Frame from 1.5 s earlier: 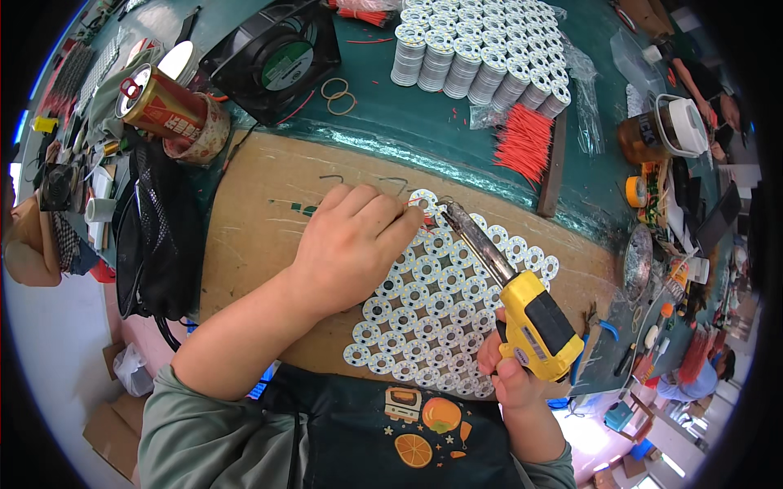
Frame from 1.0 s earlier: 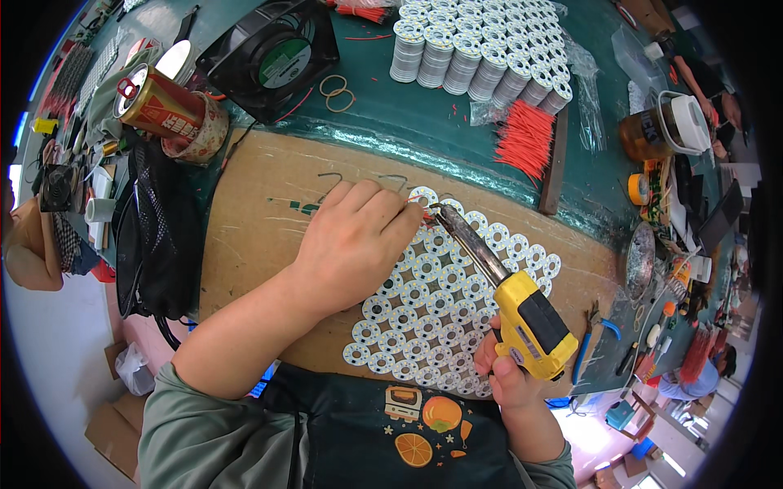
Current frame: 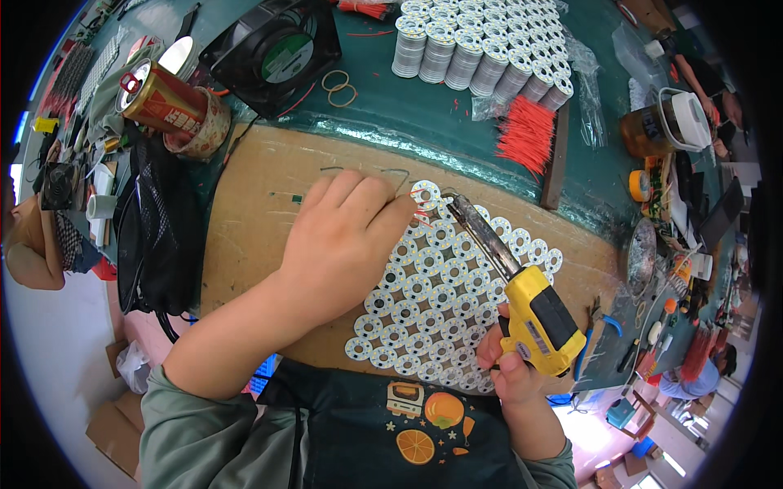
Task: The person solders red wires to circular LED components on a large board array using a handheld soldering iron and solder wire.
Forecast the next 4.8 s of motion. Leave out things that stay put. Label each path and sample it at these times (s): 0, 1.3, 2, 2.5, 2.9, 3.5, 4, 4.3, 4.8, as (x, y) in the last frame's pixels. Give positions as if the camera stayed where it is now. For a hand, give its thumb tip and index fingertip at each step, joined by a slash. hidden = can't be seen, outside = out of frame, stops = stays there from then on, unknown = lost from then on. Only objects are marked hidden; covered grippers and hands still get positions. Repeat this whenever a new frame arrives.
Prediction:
yellow soldering gun: (527, 289) (508, 303) (504, 324) (502, 322) (507, 324) (510, 329) (493, 325) (489, 323) (506, 333)
small bunch of red wires: (420, 216) (410, 225) (409, 246) (407, 249) (408, 247) (398, 247) (395, 248) (394, 249) (396, 256)
left hand: (388, 228)/(405, 205) (382, 240)/(400, 219) (377, 258)/(397, 239) (375, 259)/(395, 239) (376, 258)/(396, 238) (368, 260)/(388, 241) (366, 256)/(382, 242) (366, 256)/(383, 243) (367, 263)/(386, 246)
right hand: (501, 362)/(497, 301) (478, 376)/(480, 323) (471, 399)/(478, 337) (470, 393)/(472, 351) (474, 398)/(476, 338) (472, 403)/(480, 337) (460, 393)/(469, 354) (458, 388)/(462, 364) (472, 407)/(473, 348)

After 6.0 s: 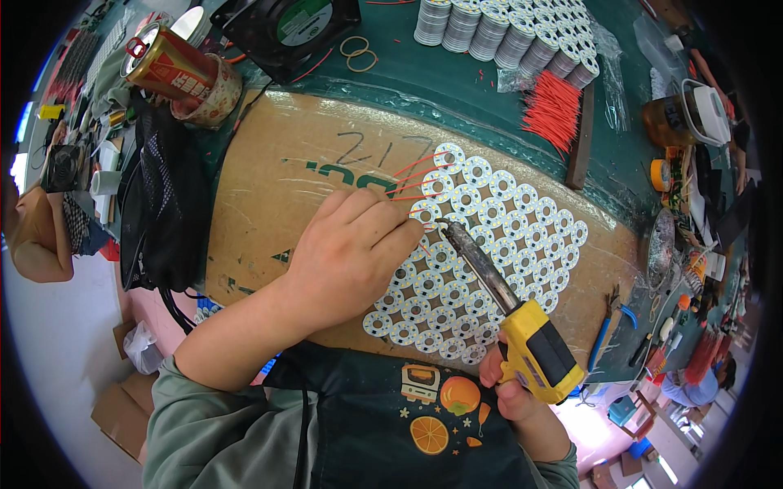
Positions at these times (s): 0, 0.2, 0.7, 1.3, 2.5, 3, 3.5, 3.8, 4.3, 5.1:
yellow soldering gun: (525, 323) (535, 326) (510, 335) (513, 331) (514, 345) (513, 342) (522, 344) (552, 322) (591, 313) (590, 309)
small bunch of red wires: (425, 233) (423, 235) (406, 246) (410, 249) (409, 251) (410, 252) (410, 252) (425, 174) stops
left hand: (390, 245)/(414, 228) (392, 244)/(417, 226) (376, 259)/(397, 240) (380, 257)/(400, 240) (377, 268)/(401, 254) (379, 269)/(399, 255) (379, 269)/(402, 255) (396, 267)/(415, 250) (434, 232)/(448, 215) (535, 101)/(535, 91)
right hand: (491, 398)/(493, 333) (492, 403)/(499, 327) (474, 393)/(481, 384) (479, 389)/(483, 379) (481, 400)/(484, 393) (482, 397)/(484, 388) (489, 410)/(489, 350) (522, 391)/(518, 326) (557, 376)/(554, 311) (555, 368)/(555, 305)

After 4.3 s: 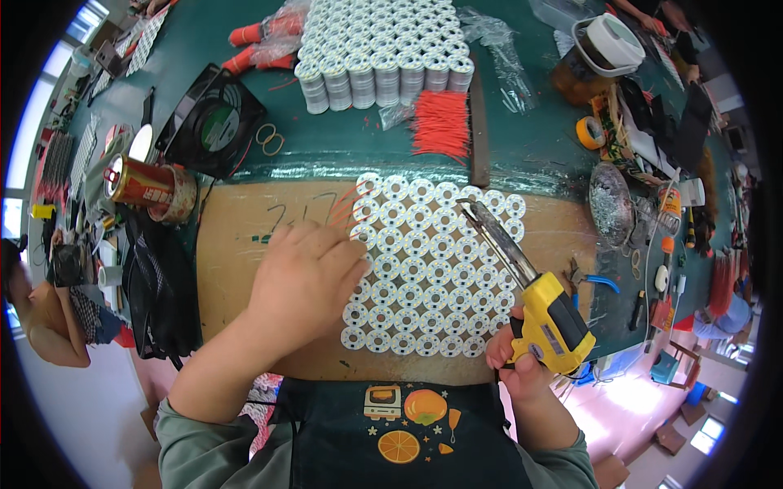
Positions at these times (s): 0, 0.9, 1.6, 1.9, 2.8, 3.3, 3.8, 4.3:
yellow soldering gun: (543, 295) (543, 290) (539, 290) (544, 292) (547, 288) (511, 333) (475, 359) (478, 355)
small bunch of red wires: hidden hidden (440, 113) (390, 121) (367, 230) (354, 296) (352, 302) (354, 302)
left hand: (358, 267)/(362, 250) (431, 119)/(428, 109) (431, 113)/(424, 110) (372, 114)/(372, 109) (322, 136)/(321, 132) (331, 307)/(341, 292) (327, 319)/(337, 299) (327, 319)/(336, 299)
right hand: (519, 364)/(508, 304) (517, 358)/(509, 297) (514, 360)/(508, 297) (520, 359)/(510, 299) (525, 356)/(515, 298) (485, 405)/(479, 359) (451, 424)/(458, 406) (453, 415)/(459, 405)

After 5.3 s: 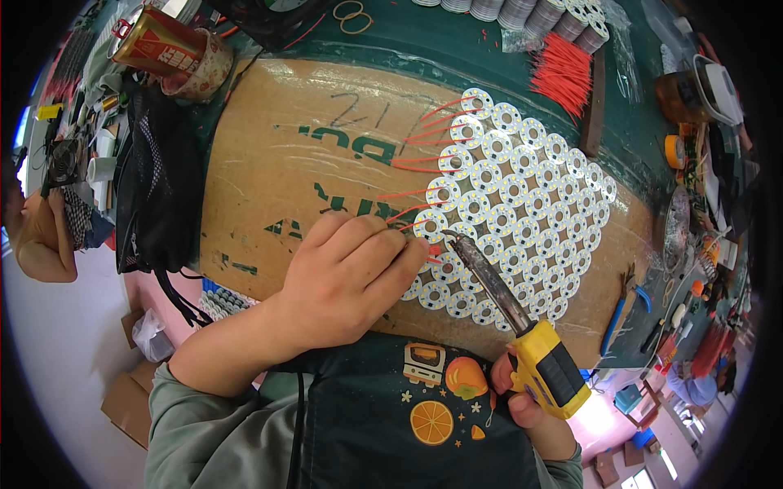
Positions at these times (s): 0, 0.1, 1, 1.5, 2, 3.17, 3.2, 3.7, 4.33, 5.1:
yellow soldering gun: (536, 342) (534, 343) (534, 340) (530, 351) (522, 348) (525, 358) (525, 358) (522, 356) (527, 365) (513, 363)
small bunch of red wires: (433, 251) (433, 249) (433, 245) (418, 260) (416, 262) (422, 274) (422, 274) (422, 272) (413, 285) (406, 287)
left hand: (390, 275)/(421, 243) (391, 274)/(421, 243) (392, 271)/(419, 242) (379, 275)/(405, 250) (379, 279)/(400, 254) (387, 295)/(412, 272) (387, 294)/(412, 272) (385, 288)/(410, 270) (373, 297)/(402, 281) (371, 299)/(398, 282)
right hand: (504, 399)/(503, 372) (501, 398)/(500, 376) (495, 396)/(496, 379) (498, 406)/(502, 384) (484, 404)/(496, 392) (495, 411)/(503, 399) (495, 411)/(503, 399) (488, 408)/(500, 399) (497, 414)/(503, 399) (484, 421)/(488, 379)

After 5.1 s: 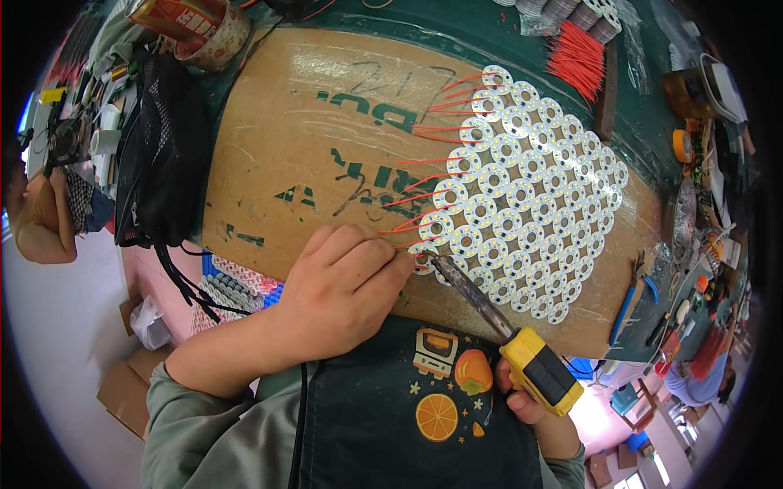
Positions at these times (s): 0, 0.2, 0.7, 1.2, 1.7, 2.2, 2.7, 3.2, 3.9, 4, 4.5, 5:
yellow soldering gun: (524, 350) (524, 348) (530, 359) (524, 358) (537, 355) (540, 348) (531, 346) (529, 342) (534, 354) (532, 355) (529, 354) (543, 353)
small bunch of red wires: (417, 263) (416, 262) (423, 276) (425, 272) (421, 270) (436, 258) (436, 249) (435, 248) (440, 258) stops
left hand: (379, 276)/(410, 257) (380, 276)/(410, 256) (391, 289)/(409, 270) (386, 284)/(416, 268) (385, 280)/(413, 264) (387, 270)/(422, 249) (393, 270)/(425, 249) (401, 271)/(423, 246) (403, 275)/(428, 253) (399, 275)/(431, 257) stops
right hand: (494, 410)/(496, 367) (491, 412)/(496, 366) (506, 411)/(493, 366) (499, 411)/(501, 368) (507, 405)/(501, 378) (510, 399)/(513, 382) (503, 396)/(508, 385) (501, 394)/(508, 386) (508, 403)/(505, 382) (507, 403)/(501, 377) (502, 403)/(502, 382) (510, 404)/(506, 378)

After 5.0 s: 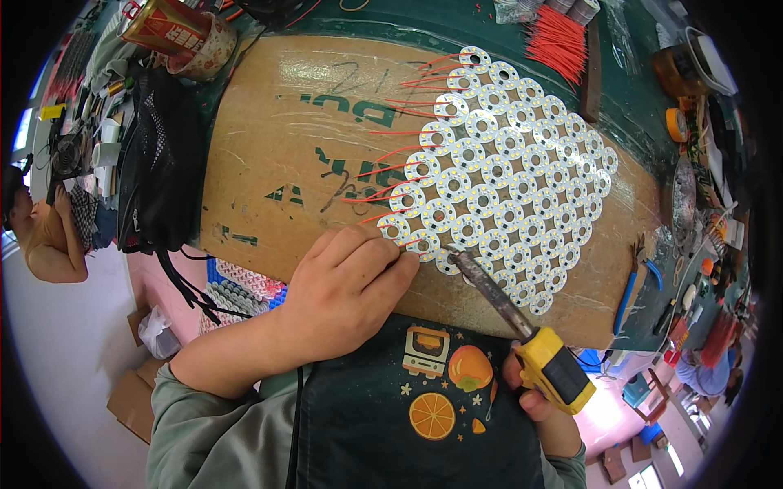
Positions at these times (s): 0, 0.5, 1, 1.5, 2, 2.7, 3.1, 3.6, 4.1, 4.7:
yellow soldering gun: (541, 350) (620, 284) (615, 275) (616, 274) (618, 273) (632, 275) (573, 308) (537, 324) (537, 320) (541, 317)
small bunch of red wires: (420, 254) (401, 212) stops
small bunch of red wires: hidden hidden hidden (546, 50) (491, 21) (475, 55) (434, 208) (437, 224) (438, 222) (439, 218)
left hand: (387, 276)/(416, 258) (466, 155)/(487, 139) (534, 47)/(530, 40) (537, 49)/(533, 41) (475, 8)/(475, 3) (442, 43)/(453, 35) (396, 228)/(421, 198) (397, 251)/(423, 218) stops
right hand: (508, 403)/(504, 376) (587, 350)/(582, 280) (589, 342)/(580, 269) (591, 343)/(582, 271) (593, 342)/(581, 270) (602, 339)/(590, 268) (539, 377)/(539, 317) (503, 380)/(506, 367) (503, 376)/(504, 363) (506, 373)/(506, 363)

